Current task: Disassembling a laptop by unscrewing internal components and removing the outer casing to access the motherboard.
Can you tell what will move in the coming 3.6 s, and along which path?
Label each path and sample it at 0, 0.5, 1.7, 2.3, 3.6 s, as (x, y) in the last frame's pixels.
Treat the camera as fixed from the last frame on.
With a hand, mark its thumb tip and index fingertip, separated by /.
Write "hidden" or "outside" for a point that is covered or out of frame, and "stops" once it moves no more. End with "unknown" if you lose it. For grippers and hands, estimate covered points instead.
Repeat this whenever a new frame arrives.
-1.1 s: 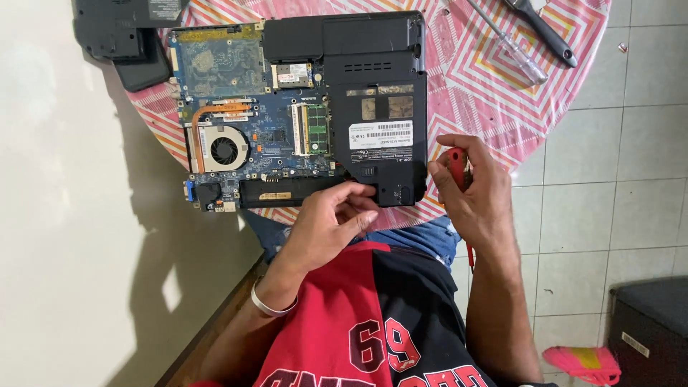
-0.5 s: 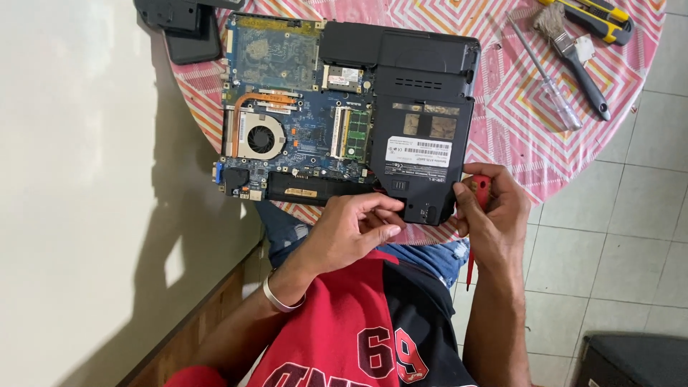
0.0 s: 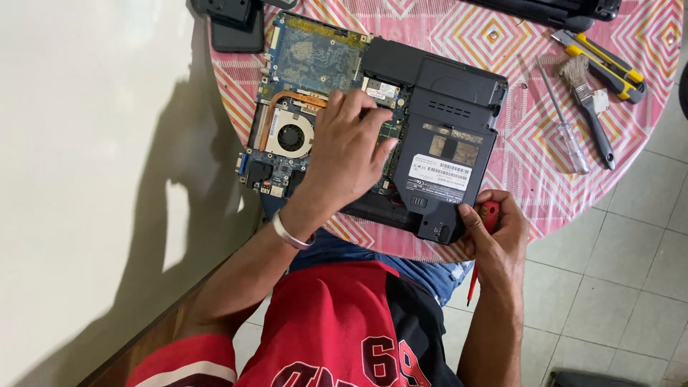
black laptop with exposed motherboard: (372, 129) (372, 129) (368, 128) (396, 122) (550, 223)
red screwdriver: (485, 236) (487, 232) (514, 152) (532, 165) hidden
left hand: (389, 136)/(386, 119) (391, 130)/(387, 112) (272, 107)/(268, 131) (308, 86)/(305, 84) unknown
right hand: (464, 203)/(478, 199) (476, 198)/(481, 196) (505, 163)/(493, 156) (519, 198)/(522, 171) (413, 220)/(434, 191)

